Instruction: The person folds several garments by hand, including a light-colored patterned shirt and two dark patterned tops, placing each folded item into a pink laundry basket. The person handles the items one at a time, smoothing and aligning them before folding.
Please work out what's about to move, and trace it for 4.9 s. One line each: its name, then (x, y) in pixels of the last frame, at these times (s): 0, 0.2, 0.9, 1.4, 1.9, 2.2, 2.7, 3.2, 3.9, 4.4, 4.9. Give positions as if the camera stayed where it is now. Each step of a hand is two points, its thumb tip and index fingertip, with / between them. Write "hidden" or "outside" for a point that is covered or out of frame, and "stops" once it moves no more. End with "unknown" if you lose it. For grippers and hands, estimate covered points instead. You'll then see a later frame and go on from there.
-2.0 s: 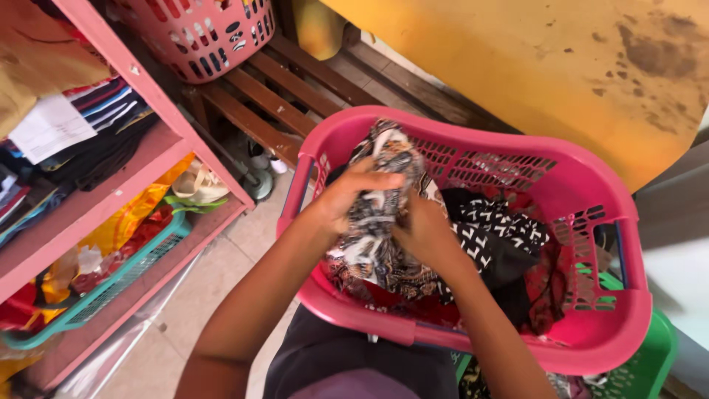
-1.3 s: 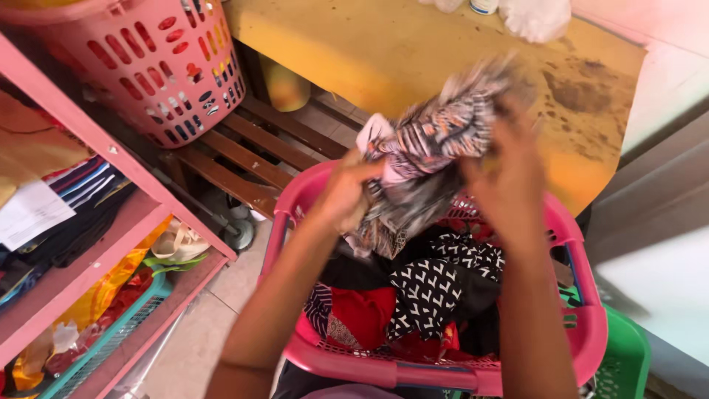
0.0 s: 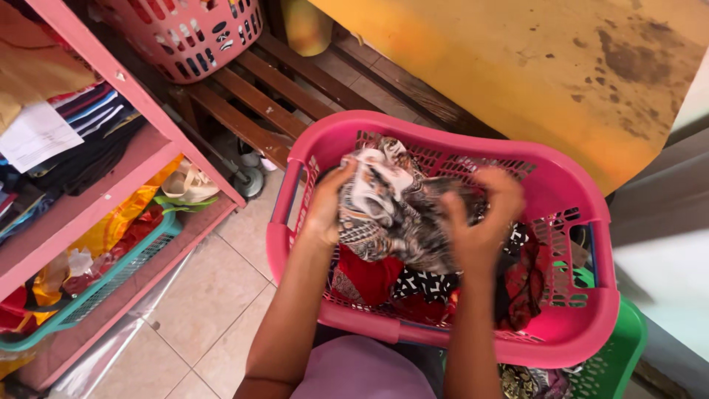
black, white and peach patterned garment: (399, 213) (377, 209) (396, 226) (401, 224) (386, 194) (379, 211) (415, 189) (376, 205) (368, 206) (396, 204) (370, 210)
left hand: (349, 162)/(366, 167) (353, 161)/(370, 154) (386, 205)/(381, 175) (383, 220)/(366, 191) (377, 196)/(381, 186) (371, 227)/(373, 191) (303, 173)/(289, 128) (384, 173)/(378, 198) (397, 196)/(394, 164) (407, 210)/(393, 195) (399, 193)/(394, 207)
right hand: (437, 203)/(463, 186) (401, 206)/(408, 208) (446, 201)/(456, 199) (458, 191)/(450, 202) (393, 217)/(405, 209) (410, 220)/(403, 215) (622, 218)/(626, 217) (421, 208)/(434, 195) (398, 209)/(400, 212) (476, 184)/(473, 198) (427, 210)/(427, 219)

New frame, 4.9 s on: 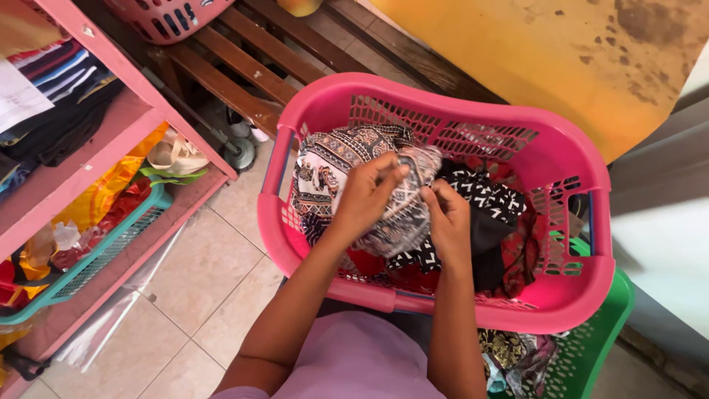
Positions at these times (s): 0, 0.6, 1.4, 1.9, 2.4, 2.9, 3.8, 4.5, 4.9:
black, white and peach patterned garment: (371, 186) (374, 176) (471, 200) (414, 197) (472, 187) (477, 164) (438, 191) (452, 208) (443, 195)
left hand: (402, 169)/(396, 183) (357, 142)/(374, 139) (377, 203)/(387, 187) (428, 189)/(434, 135) (396, 161)/(401, 132) (367, 158)/(373, 130) (397, 137)/(352, 101) (392, 139)/(409, 144) (402, 189)/(391, 128)
right hand: (430, 186)/(430, 196) (446, 189)/(451, 181) (602, 174)/(638, 177) (460, 180)/(463, 168) unknown

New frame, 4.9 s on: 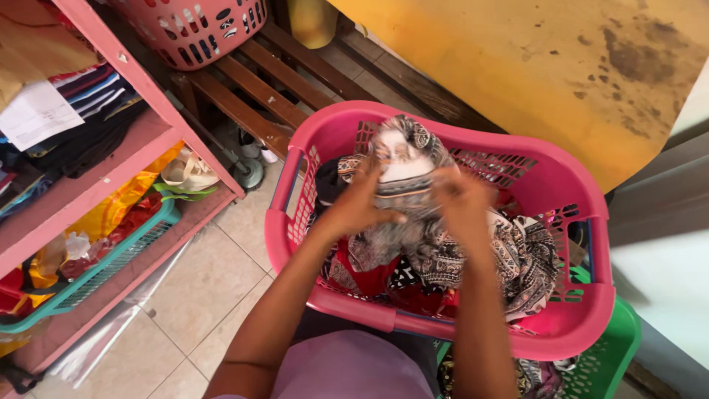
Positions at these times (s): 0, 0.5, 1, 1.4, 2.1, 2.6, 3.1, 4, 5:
black, white and peach patterned garment: (438, 216) (427, 172) (434, 194) (435, 216) (428, 218) (435, 210) (436, 220) (439, 220) (467, 196)
left hand: (398, 209)/(388, 152) (384, 138)/(376, 123) (365, 165)/(378, 157) (403, 181)/(402, 172) (357, 185)/(376, 178) (393, 183)/(369, 153) (399, 168)/(399, 181) (415, 190)/(412, 189) (419, 172)/(414, 131)
right hand: (443, 186)/(438, 181) (498, 155)/(505, 139) (476, 196)/(478, 188) (410, 222)/(416, 202) (470, 204)/(475, 196) (470, 204)/(459, 194) (428, 206)/(446, 192) (457, 196)/(464, 186) (616, 161)/(608, 170)

